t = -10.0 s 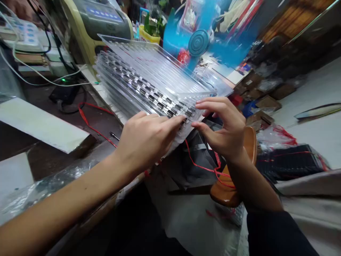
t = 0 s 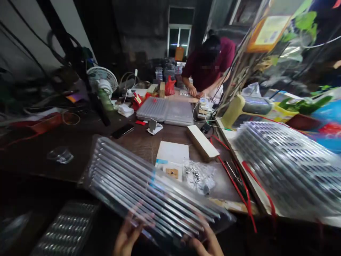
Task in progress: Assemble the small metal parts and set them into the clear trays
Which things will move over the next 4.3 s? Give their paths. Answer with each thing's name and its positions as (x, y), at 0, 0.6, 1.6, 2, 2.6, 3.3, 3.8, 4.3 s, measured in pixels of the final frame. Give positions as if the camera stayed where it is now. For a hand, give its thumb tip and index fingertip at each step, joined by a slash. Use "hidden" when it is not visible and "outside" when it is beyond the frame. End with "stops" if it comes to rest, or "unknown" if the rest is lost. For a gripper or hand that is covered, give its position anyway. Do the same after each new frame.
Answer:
empty clear grooved tray: (155, 191) (116, 166) (133, 154) hidden hidden hidden hidden hidden
clear tray for metal parts: hidden hidden (311, 158) (311, 158) (299, 161) (306, 158) (311, 157) (316, 158)
left hand: (138, 217)/(137, 197) (128, 179)/(133, 169) unknown
right hand: (193, 234)/(191, 210) (198, 125)/(199, 127) unknown

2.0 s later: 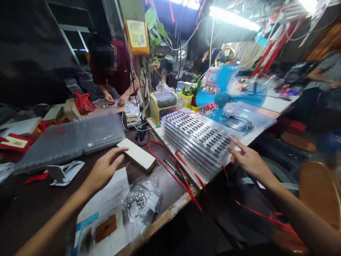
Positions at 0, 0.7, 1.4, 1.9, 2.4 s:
left hand: (122, 155)/(127, 148) (167, 116)/(167, 117) (170, 114)/(167, 116) stops

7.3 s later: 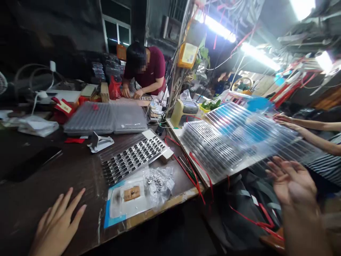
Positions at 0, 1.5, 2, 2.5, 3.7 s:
clear tray for metal parts: (134, 156) (135, 152) (138, 152) (141, 150) (135, 154)
clear grooved cover tray: (253, 135) (198, 141) stops
left hand: (82, 207)/(83, 188) (105, 186)/(106, 184) (109, 180)/(109, 182) (107, 178)/(105, 176) (109, 183)/(110, 181)

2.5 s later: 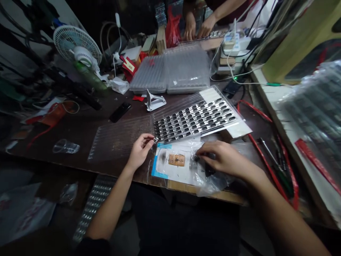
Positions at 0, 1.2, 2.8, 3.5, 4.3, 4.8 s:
clear tray for metal parts: (193, 119) (185, 122) (180, 124) (156, 134) (184, 123) (188, 122)
clear grooved cover tray: hidden hidden hidden (162, 136) (176, 122) (183, 120)
left hand: (154, 140)/(154, 138) (157, 144)/(159, 142) (152, 145)/(155, 145) (132, 154)/(139, 128) (161, 135)/(156, 127) (162, 134)/(156, 127)
right hand: (203, 155)/(196, 156) (234, 122)/(229, 120) unknown

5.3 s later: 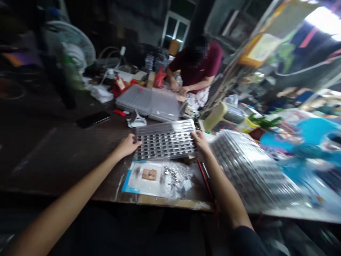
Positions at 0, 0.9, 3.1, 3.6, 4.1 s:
clear tray for metal parts: (165, 142) (170, 148) hidden (167, 122) (169, 143)
clear grooved cover tray: (165, 139) (171, 146) hidden (167, 124) (169, 145)
left hand: (141, 142)/(137, 139) (144, 140)/(140, 131) unknown

